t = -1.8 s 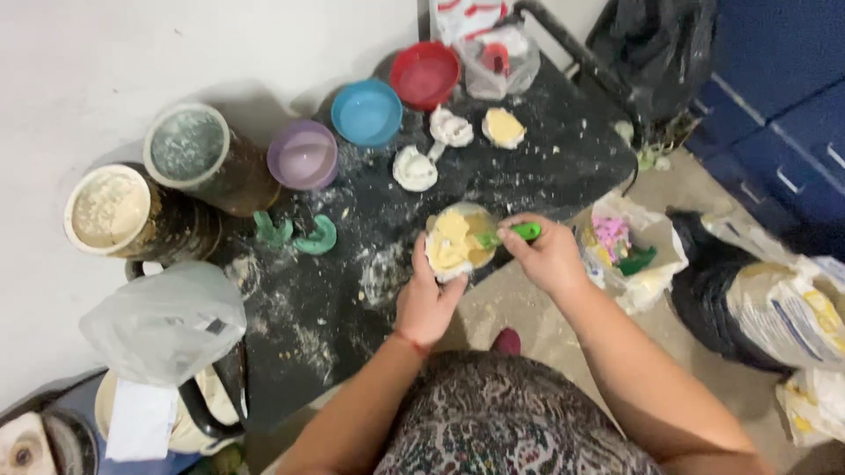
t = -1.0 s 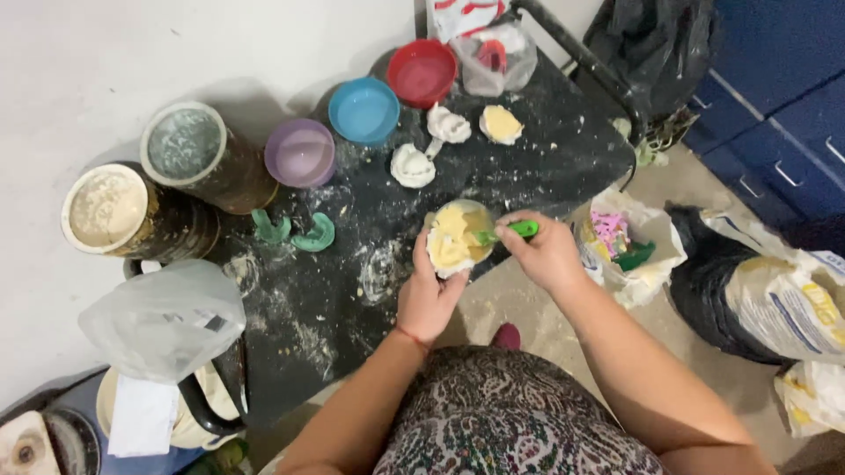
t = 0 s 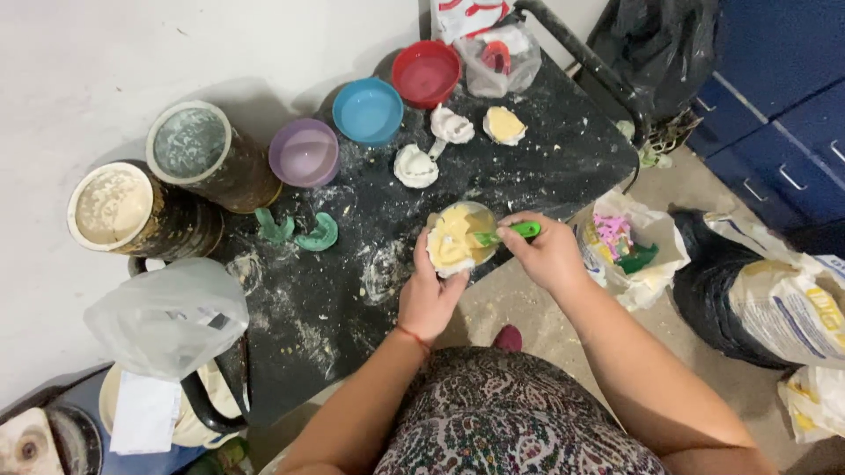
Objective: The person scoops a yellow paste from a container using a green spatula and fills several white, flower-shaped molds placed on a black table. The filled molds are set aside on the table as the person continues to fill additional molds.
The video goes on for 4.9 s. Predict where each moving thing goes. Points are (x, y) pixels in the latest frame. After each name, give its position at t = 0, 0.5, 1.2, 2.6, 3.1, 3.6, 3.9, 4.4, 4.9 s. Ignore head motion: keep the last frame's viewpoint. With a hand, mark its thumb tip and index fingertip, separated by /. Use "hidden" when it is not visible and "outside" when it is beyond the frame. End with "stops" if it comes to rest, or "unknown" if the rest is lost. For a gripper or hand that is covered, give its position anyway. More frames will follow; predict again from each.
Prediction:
green spatula: (504, 234) (504, 235) (514, 199) (515, 243) (526, 260) (525, 264) (538, 262) (551, 246) (549, 249)
white dental impression mold: (450, 249) (451, 250) (447, 229) (419, 244) (454, 245) (455, 247) (455, 244) (447, 238) (442, 236)
left hand: (467, 273)/(427, 231) (469, 275)/(429, 230) (450, 266)/(440, 192) (440, 262)/(393, 221) (474, 276)/(432, 218) (473, 278)/(434, 219) (473, 276)/(432, 216) (465, 267)/(425, 211) (463, 265)/(415, 210)
right hand: (502, 235)/(503, 225) (501, 238)/(502, 228) (514, 206)/(519, 193) (544, 236)/(532, 233) (533, 277)/(531, 261) (543, 281)/(538, 265) (564, 283)/(555, 263) (584, 267)/(577, 245) (578, 259)/(575, 242)

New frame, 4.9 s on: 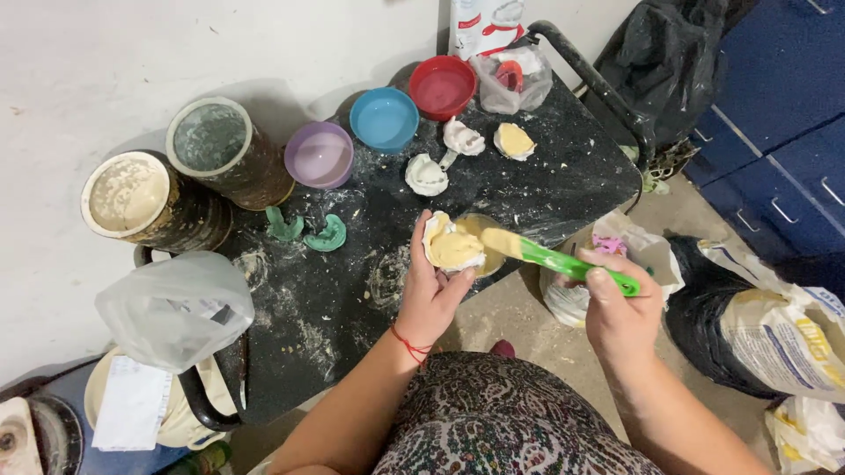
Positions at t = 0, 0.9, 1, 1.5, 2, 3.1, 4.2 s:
green spatula: (557, 261) (547, 264) (540, 263) (533, 263) (548, 242) (530, 255) (524, 264)
right hand: (585, 272)/(582, 256) (565, 279)/(566, 263) (561, 279)/(558, 264) (550, 281)/(547, 267) (576, 258)/(578, 246) (565, 260)/(555, 251) (531, 268)/(530, 256)

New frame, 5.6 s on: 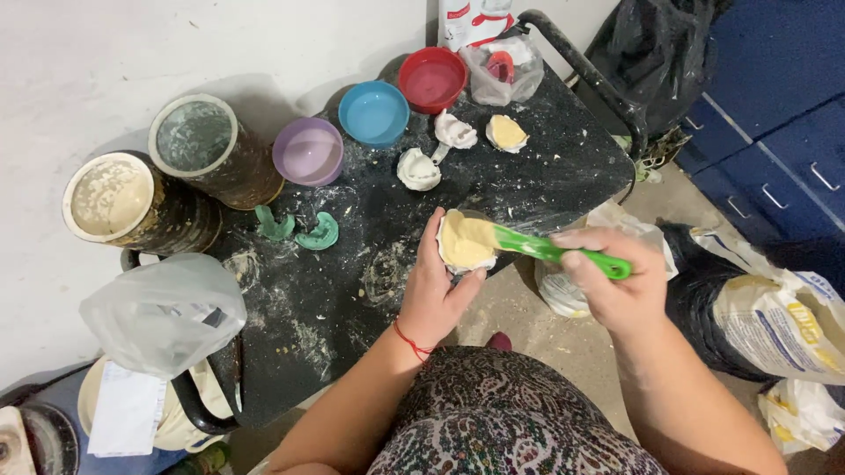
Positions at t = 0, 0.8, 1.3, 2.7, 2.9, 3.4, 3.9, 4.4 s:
green spatula: (544, 248) (556, 264) (562, 261) (519, 243) (493, 254) stops
white dental impression mold: (466, 241) (458, 240) (457, 240) (437, 241) (431, 225) (551, 156) (555, 159) (548, 163)
left hand: (480, 270)/(439, 211) (478, 266)/(435, 209) (478, 265)/(433, 207) (454, 268)/(414, 214) (449, 253)/(409, 199) (566, 179)/(543, 132) (570, 176)/(540, 142) (471, 155)/(431, 126)
right hand: (560, 257)/(557, 247) (588, 271)/(578, 261) (586, 280)/(585, 270) (544, 245)/(539, 234) (505, 255)/(502, 246) (585, 272)/(601, 243) (624, 287)/(634, 265) (606, 271)/(617, 247)

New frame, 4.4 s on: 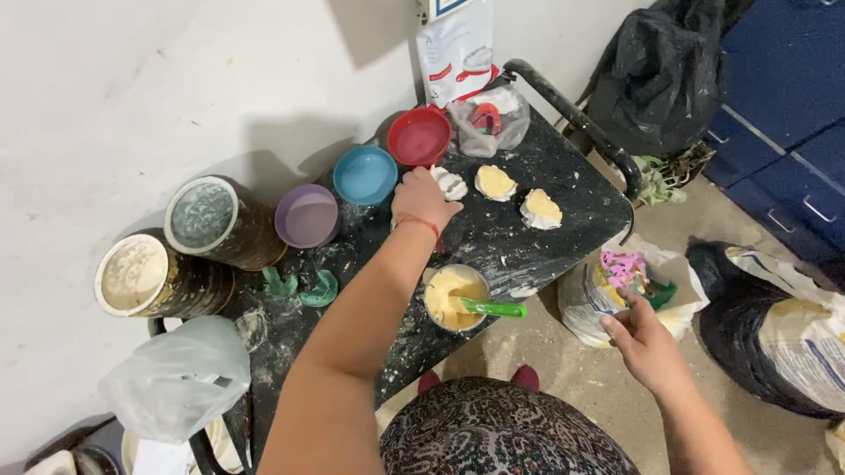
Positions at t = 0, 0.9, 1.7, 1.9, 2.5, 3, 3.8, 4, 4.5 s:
green spatula: (488, 307) (488, 307) (487, 304) (489, 312) (509, 303) (496, 329) (500, 298) (490, 320) (511, 308)
white dental impression mold: (448, 183) (462, 237) (396, 332) (409, 326) (408, 328) (432, 322) (388, 311) (408, 320) (400, 321)
left hand: (463, 206)/(422, 180) (480, 269)/(434, 198) (418, 356)/(390, 314) (427, 351)/(413, 311) (433, 354)/(384, 301) (460, 355)/(409, 295) (410, 334)/(367, 295) (429, 339)/(391, 306) (421, 341)/(375, 302)
right hand: (607, 320)/(619, 291) (572, 318)/(579, 301) (488, 317)/(488, 308) (487, 325)/(488, 314) (544, 300)/(530, 302) (504, 353)/(505, 341) (508, 310)/(505, 301) (485, 333)/(486, 322) (540, 306)/(526, 301)

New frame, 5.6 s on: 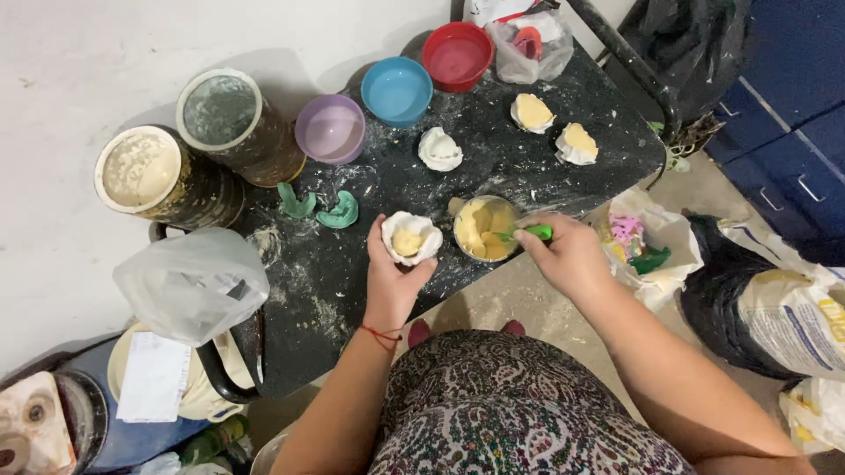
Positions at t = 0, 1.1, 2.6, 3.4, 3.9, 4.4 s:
green spatula: (522, 234) (509, 216) stops
white dental impression mold: (411, 237) (465, 252) (469, 246) stops
left hand: (437, 261)/(381, 219) (487, 275)/(446, 224) (490, 269)/(446, 219) stops
right hand: (516, 236)/(523, 228) (507, 215)/(508, 211) (511, 219)/(515, 211) stops

